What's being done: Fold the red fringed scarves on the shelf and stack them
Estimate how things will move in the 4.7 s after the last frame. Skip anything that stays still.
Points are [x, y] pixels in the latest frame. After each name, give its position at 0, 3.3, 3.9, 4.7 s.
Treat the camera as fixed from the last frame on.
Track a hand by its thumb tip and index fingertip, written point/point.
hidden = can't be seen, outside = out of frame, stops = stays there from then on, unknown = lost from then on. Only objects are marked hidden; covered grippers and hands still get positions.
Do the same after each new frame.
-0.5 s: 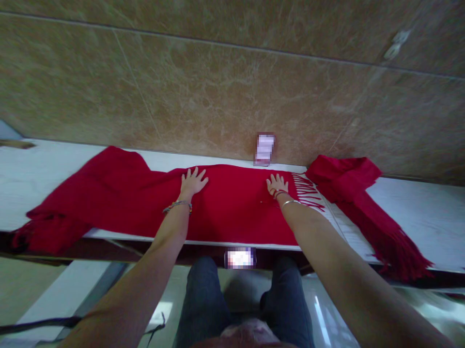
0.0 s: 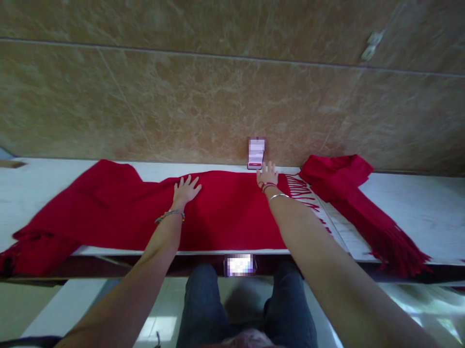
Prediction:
long red fringed scarf: [156, 205] [173, 223] [158, 202] [161, 198]
left hand: [200, 185]/[197, 178] [166, 213]/[173, 213] [187, 211]/[197, 203] [182, 217]/[194, 212]

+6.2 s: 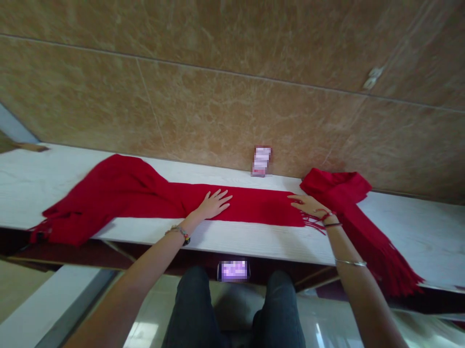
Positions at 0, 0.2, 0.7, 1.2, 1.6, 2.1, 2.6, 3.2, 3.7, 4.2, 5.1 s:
long red fringed scarf: [174, 199] [177, 200] [177, 200] [179, 199] [182, 199] [186, 200] [188, 199] [184, 199] [185, 199] [185, 198] [198, 184]
left hand: [228, 205]/[232, 197] [227, 204]/[232, 197] [234, 189]/[235, 181] [235, 184]/[238, 182] [235, 184]/[237, 182] [252, 211]/[254, 198] [247, 206]/[259, 202] [251, 201]/[253, 199] [254, 204]/[255, 202] [249, 199]/[250, 199] [194, 182]/[195, 176]
right hand: [293, 203]/[287, 197] [285, 195]/[282, 190] [285, 191]/[284, 192] [286, 186]/[285, 189] [283, 187]/[283, 185] [278, 199]/[275, 194] [275, 218]/[269, 208] [282, 202]/[279, 201] [288, 206]/[284, 201] [291, 197]/[289, 199] [303, 177]/[300, 177]

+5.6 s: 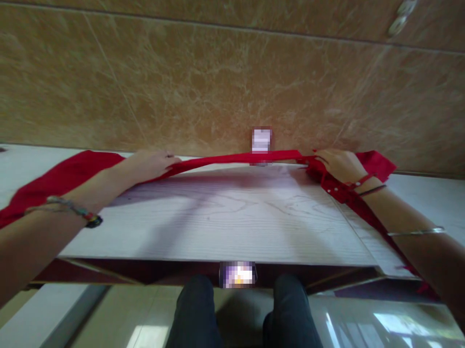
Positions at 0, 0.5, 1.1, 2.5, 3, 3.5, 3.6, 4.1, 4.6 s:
long red fringed scarf: [178, 167] [164, 185] [162, 200] [161, 202] [156, 202] [153, 202] [154, 202] stops
left hand: [171, 163]/[179, 161] [168, 210]/[187, 202] [238, 191]/[235, 182] [237, 221]/[244, 220] [229, 211]/[235, 200] [227, 215]/[224, 196] unknown

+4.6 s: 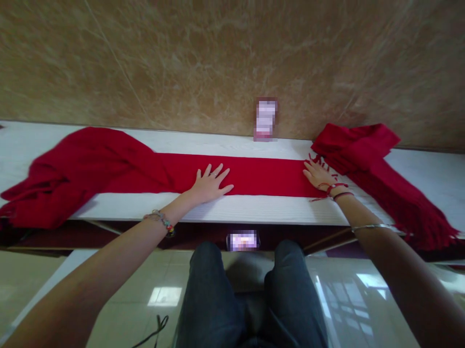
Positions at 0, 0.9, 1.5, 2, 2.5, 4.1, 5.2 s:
right hand: [303, 171]/[302, 164] [325, 183]/[321, 187] [299, 174]/[294, 173] [316, 175]/[310, 176] [297, 171]/[294, 171] [319, 171]/[314, 172] [301, 166]/[295, 166]

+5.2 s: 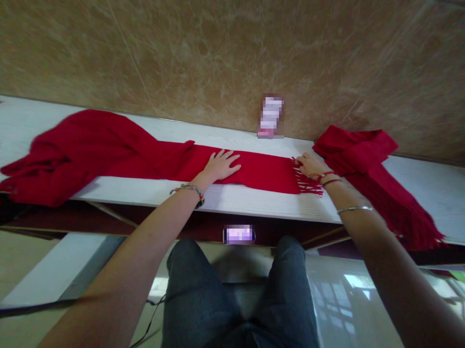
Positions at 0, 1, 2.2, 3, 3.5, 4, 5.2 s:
long red fringed scarf: [167, 160] [166, 160] [172, 160] [171, 161] [170, 161] [170, 161] [201, 155]
left hand: [240, 166]/[239, 156] [243, 171]/[240, 159] [263, 159]/[265, 156] [259, 158]/[263, 155] [260, 156]/[260, 156] [260, 154]/[261, 154] [276, 80]/[272, 72]
right hand: [301, 166]/[295, 165] [300, 176]/[296, 166] [274, 190]/[268, 188] [274, 192]/[261, 187] [274, 188]/[272, 190] [275, 188]/[272, 189] [273, 154]/[277, 144]

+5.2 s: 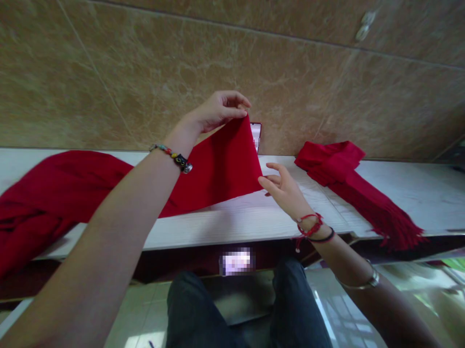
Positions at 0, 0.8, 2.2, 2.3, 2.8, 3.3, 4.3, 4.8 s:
long red fringed scarf: [189, 189] [175, 177] [178, 190] [179, 189] [185, 186] [183, 193] [180, 198] [178, 199]
left hand: [252, 115]/[247, 107] [186, 72]/[183, 59] [260, 179]/[255, 179] [261, 176]/[256, 180] [267, 183]/[269, 174] [258, 206]/[267, 207] [263, 212]/[270, 201] [259, 200]/[260, 201]
right hand: [259, 179]/[262, 168] [218, 139]/[209, 135] [293, 177]/[296, 172] [294, 175]/[295, 170] [297, 175]/[292, 171] [285, 193]/[279, 186] [285, 196]/[279, 186] [294, 190]/[289, 182]

